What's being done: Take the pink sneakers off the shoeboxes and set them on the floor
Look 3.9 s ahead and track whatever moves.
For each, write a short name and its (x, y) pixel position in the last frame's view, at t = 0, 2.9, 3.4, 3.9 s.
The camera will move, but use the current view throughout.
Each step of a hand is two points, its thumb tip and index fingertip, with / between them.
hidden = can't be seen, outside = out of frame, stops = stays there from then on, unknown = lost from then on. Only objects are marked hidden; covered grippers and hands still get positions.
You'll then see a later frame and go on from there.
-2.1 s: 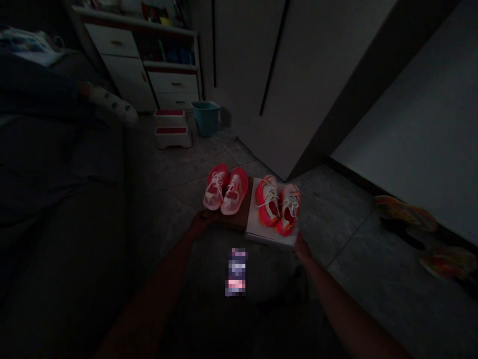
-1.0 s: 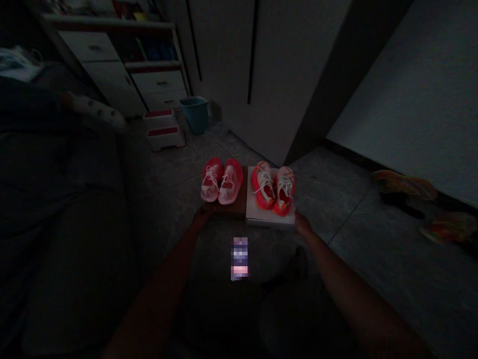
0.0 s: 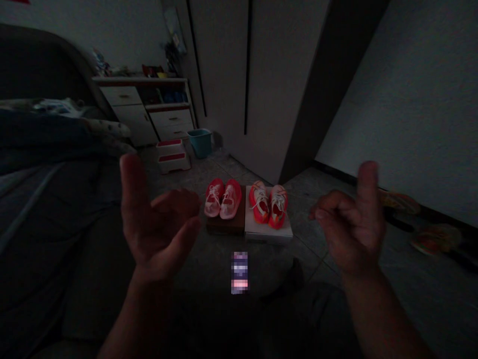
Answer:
pink sneaker: (214, 198) hidden (174, 214) (174, 214)
pink sneaker: (231, 199) (231, 199) (214, 199) (196, 199)
right hand: (304, 203)/(333, 160) (274, 224)/(271, 224) stops

